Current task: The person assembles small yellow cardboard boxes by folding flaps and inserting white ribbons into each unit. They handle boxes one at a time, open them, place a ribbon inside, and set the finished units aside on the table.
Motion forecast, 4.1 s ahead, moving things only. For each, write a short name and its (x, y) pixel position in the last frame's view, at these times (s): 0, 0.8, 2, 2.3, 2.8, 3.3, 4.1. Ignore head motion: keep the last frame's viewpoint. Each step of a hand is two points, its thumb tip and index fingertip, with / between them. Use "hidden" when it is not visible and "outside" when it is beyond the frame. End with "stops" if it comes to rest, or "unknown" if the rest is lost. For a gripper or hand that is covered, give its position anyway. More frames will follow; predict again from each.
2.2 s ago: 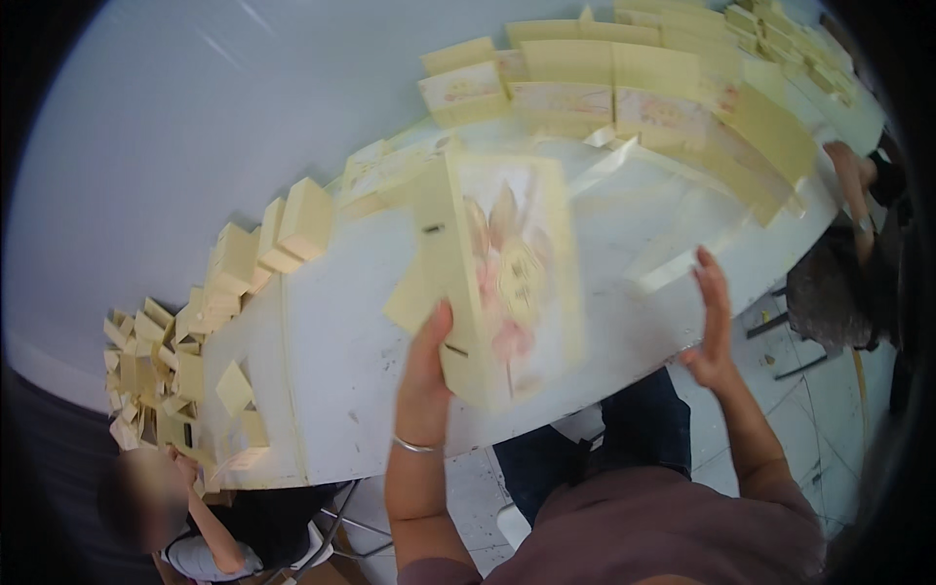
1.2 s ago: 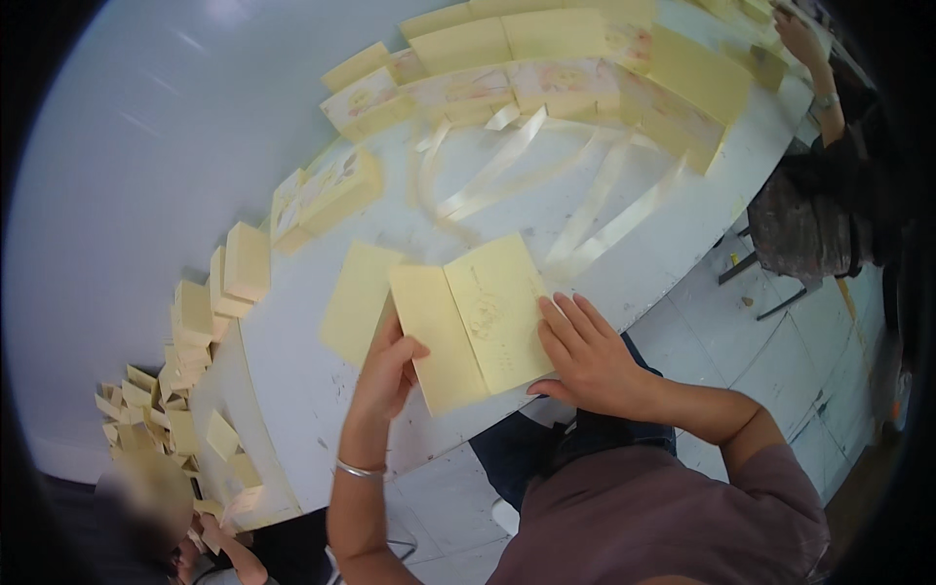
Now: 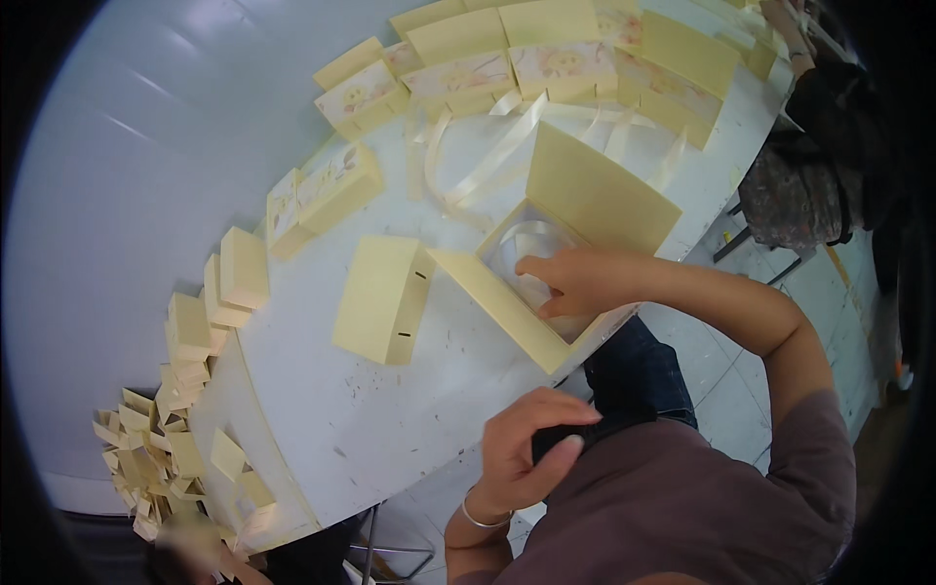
yellow floral cardboard box: (544, 266) (544, 266) (544, 266) (544, 266) (531, 259) (529, 260) (526, 270)
white satin ribbon: (529, 256) (526, 265) (602, 374) (578, 382) (494, 266) (542, 286) (613, 315)
left hand: (569, 439)/(577, 415) (579, 369)/(604, 298) (595, 389)/(588, 368) (569, 401)/(555, 392) (472, 341)/(447, 296) (469, 344)/(451, 304) (460, 348)/(455, 321)
right hand: (546, 314)/(527, 278) (573, 242)/(555, 244) (614, 392)/(580, 322) (597, 378)/(556, 342) (527, 266)/(529, 269) (488, 276)/(487, 280) (495, 260)/(496, 267)

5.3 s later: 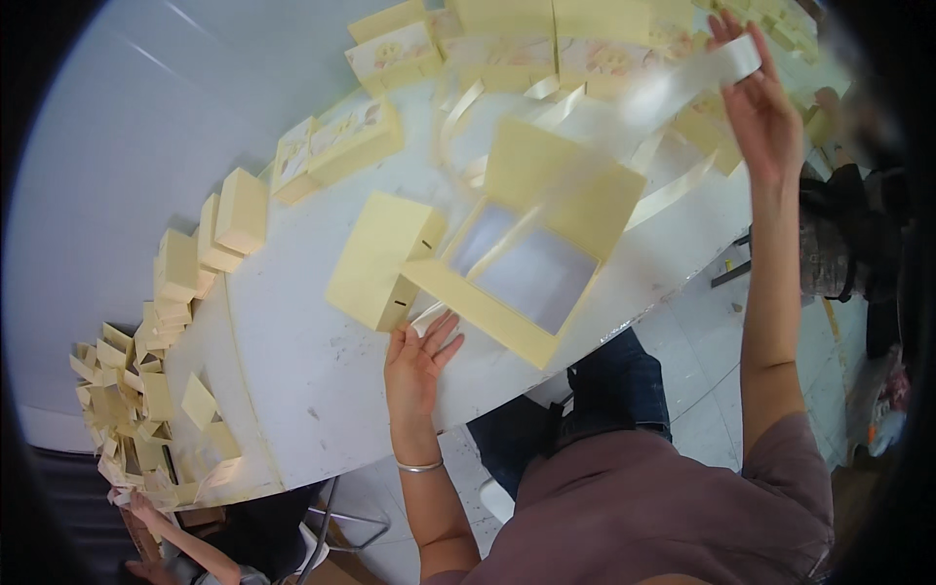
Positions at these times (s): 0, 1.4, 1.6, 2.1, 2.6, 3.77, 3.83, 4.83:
yellow floral cardboard box: (524, 260) (627, 215) (608, 220) (605, 215) (599, 213) (593, 216) (593, 213) (669, 143)
white satin ribbon: (614, 139) (650, 149) (582, 142) (572, 167) (580, 169) (584, 177) (583, 173) (531, 266)
left hand: (413, 325)/(424, 321) (601, 273)/(550, 235) (571, 282)/(561, 270) (553, 283)/(562, 276) (555, 286)/(566, 280) (565, 286)/(564, 272) (569, 283)/(568, 267) (464, 346)/(464, 343)
right hand: (755, 72)/(739, 24) outside (565, 67)/(559, 65) (610, 261)/(602, 265) (607, 267)/(609, 271) (593, 271)/(584, 278) (595, 272)/(587, 279) (673, 219)/(681, 205)

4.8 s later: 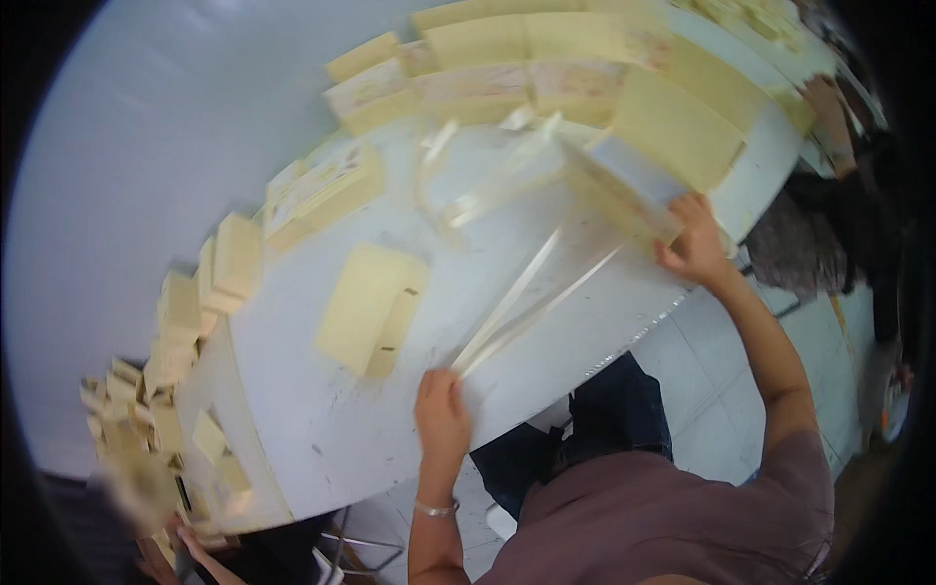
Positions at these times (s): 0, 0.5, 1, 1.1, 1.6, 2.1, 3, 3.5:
yellow floral cardboard box: (655, 164) (680, 124) stops
white satin ribbon: (519, 300) (586, 166) stops
yellow floral cardboard box: (373, 310) (377, 298) (485, 322) (488, 322) (487, 309) (524, 304) (525, 296) (525, 296)
white satin ribbon: hidden hidden hidden hidden hidden (523, 305) (543, 288) (786, 377)
left hand: (454, 382)/(455, 379) (391, 327)/(344, 289) (441, 345)/(393, 317) (483, 344)/(424, 294) (432, 325)/(435, 285) (450, 370)/(456, 333) (488, 368)/(377, 309) (624, 461)/(624, 476)
right hand: (663, 242)/(672, 227) (706, 208)/(724, 156) (529, 402)/(507, 333) (526, 400)/(519, 328) (532, 385)/(539, 333) (638, 260)/(621, 252) (534, 291)/(510, 279) unknown

